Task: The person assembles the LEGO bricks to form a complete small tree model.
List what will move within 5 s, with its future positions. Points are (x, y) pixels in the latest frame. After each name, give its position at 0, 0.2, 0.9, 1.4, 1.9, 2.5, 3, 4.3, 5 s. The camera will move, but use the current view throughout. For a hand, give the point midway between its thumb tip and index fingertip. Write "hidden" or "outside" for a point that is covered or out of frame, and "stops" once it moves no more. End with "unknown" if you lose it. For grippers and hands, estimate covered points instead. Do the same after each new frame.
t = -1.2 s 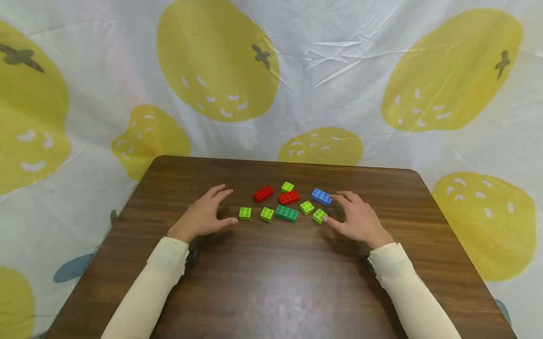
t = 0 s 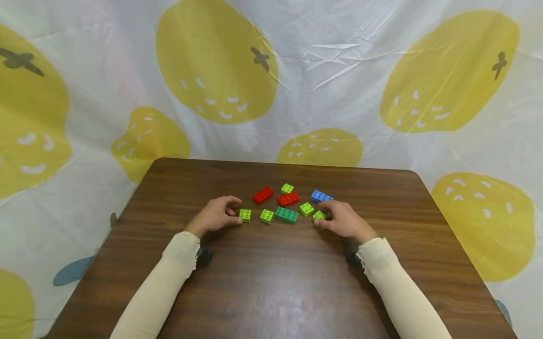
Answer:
lime green square brick: (245, 216) (245, 216) (245, 215) (246, 222) (259, 233) (277, 239) (285, 244) (289, 248) (290, 249)
lime green square brick: (319, 217) (319, 217) (319, 217) (317, 219) (309, 223) (297, 228) (292, 235) (290, 242) (290, 242)
left hand: (246, 209) (248, 210) (247, 214) (250, 220) (261, 231) (277, 237) (286, 240) stops
right hand: (317, 211) (317, 213) (317, 214) (315, 216) (308, 219) (296, 225) (290, 232) (290, 241) (292, 240)

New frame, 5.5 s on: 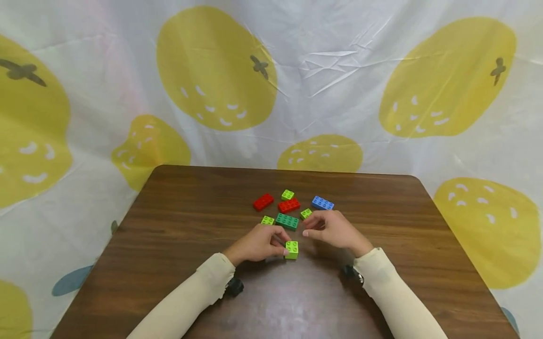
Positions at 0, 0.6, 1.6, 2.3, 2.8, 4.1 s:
lime green square brick: (288, 195) (288, 195) (288, 195) (285, 193) (287, 191) (289, 212)
right hand: (305, 226) (308, 210) (293, 191) (286, 190) (287, 189) (288, 210)

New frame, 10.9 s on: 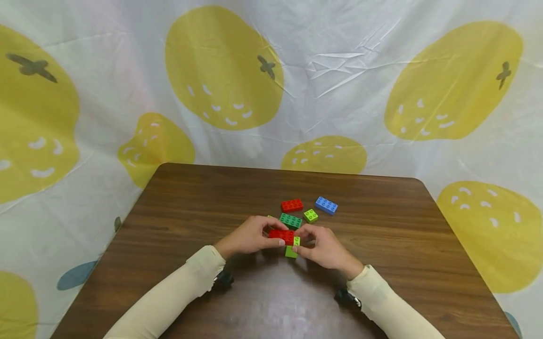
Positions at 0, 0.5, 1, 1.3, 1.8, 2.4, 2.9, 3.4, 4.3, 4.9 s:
dark green rectangular brick: (291, 220) (291, 220) (291, 220) (291, 220) (291, 220) (293, 221) (298, 221) (304, 228) (307, 241) (307, 240)
right hand: (295, 240) (295, 240) (296, 234) (295, 221) (291, 216) (294, 216) (298, 218) (303, 225) (304, 239) (301, 237)

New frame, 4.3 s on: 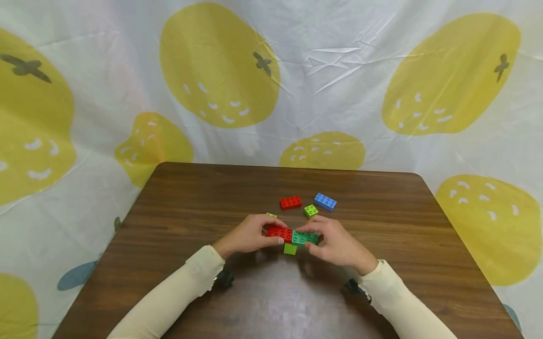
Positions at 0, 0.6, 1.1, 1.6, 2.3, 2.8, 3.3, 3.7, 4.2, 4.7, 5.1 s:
red rectangular brick: (290, 202) (290, 202) (290, 202) (290, 202) (290, 202) (290, 202) (288, 202) (287, 199) (289, 204) (288, 216) (290, 229)
left hand: (288, 232) (288, 232) (288, 231) (286, 214) (288, 198) (291, 199) (290, 201) (289, 199) (290, 203) (288, 216) (292, 227)

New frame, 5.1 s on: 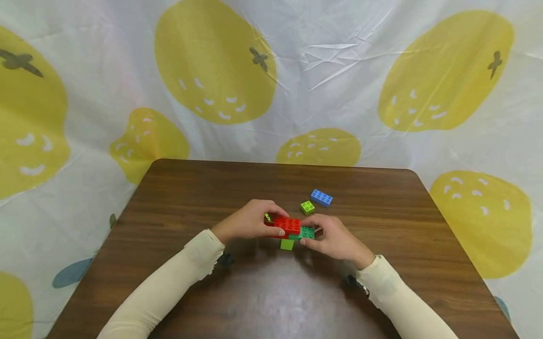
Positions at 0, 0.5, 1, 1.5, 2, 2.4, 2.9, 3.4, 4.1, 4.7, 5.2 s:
right hand: (301, 232) (301, 232) (301, 231) (301, 232) (300, 231) (300, 232) (301, 223) (303, 209) stops

